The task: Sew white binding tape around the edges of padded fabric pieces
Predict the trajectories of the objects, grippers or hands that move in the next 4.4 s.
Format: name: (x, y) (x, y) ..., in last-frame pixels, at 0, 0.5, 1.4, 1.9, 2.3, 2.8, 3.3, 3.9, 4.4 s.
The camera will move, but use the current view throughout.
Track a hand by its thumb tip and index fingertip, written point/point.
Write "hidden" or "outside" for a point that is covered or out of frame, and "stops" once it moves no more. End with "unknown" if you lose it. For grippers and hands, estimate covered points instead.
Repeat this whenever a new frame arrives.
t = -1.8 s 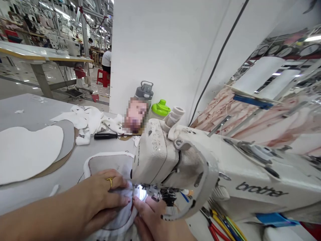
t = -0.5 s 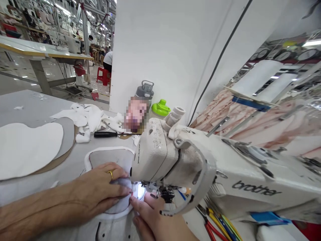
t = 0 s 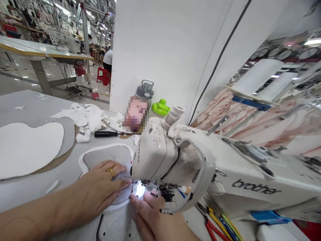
grey padded fabric piece with white binding: (108, 177) (102, 178) (91, 195) (93, 198) (92, 201) (93, 200) (96, 194) (99, 188) (99, 184)
left hand: (119, 187)/(129, 190) (117, 192)/(131, 188) (115, 198)/(129, 188) (110, 210)/(128, 203) (119, 211)/(129, 196) (119, 204)/(130, 197) (119, 205)/(129, 195) (119, 192)/(129, 200) unknown
right hand: (136, 213)/(131, 200) (140, 209)/(130, 197) (138, 210)/(132, 206) (140, 211)/(132, 202) (138, 212)/(134, 208) (137, 215)/(133, 214) (138, 216)/(134, 213) (137, 215)/(133, 206) (137, 212)/(135, 205)

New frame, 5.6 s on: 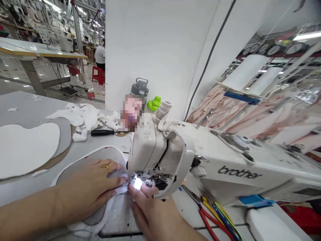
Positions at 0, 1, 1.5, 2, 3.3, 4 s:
grey padded fabric piece with white binding: (90, 189) (93, 202) (97, 206) (101, 217) (108, 209) (107, 204)
left hand: (114, 183)/(125, 183) (114, 190)/(126, 184) (110, 195)/(125, 188) (116, 207)/(129, 193) (121, 200)/(127, 187) (118, 201)/(123, 203)
right hand: (136, 202)/(129, 197) (136, 202)/(130, 195) (134, 201)/(132, 190) (135, 207)/(132, 210) (143, 190)/(137, 188) (142, 191)/(135, 189)

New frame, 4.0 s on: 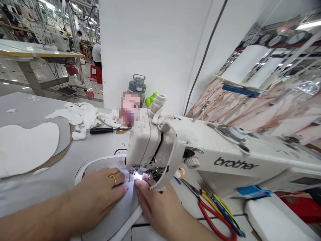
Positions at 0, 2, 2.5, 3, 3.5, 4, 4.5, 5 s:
grey padded fabric piece with white binding: (108, 199) (110, 176) (107, 176) (104, 175) (107, 173) (109, 168) (109, 167) (108, 164)
left hand: (119, 196)/(124, 198) (110, 208)/(127, 190) unknown
right hand: (141, 185)/(135, 184) (138, 195)/(133, 187) unknown

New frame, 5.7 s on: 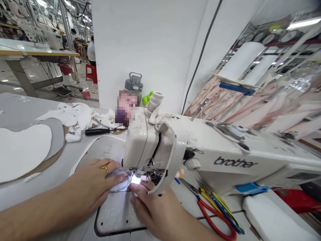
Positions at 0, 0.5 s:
grey padded fabric piece with white binding: (100, 167) (94, 182)

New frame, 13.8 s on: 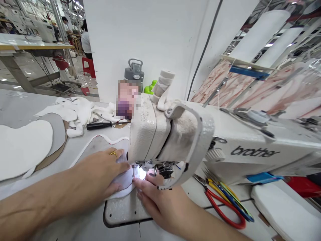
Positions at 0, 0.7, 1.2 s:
grey padded fabric piece with white binding: (103, 171) (99, 173) (97, 180)

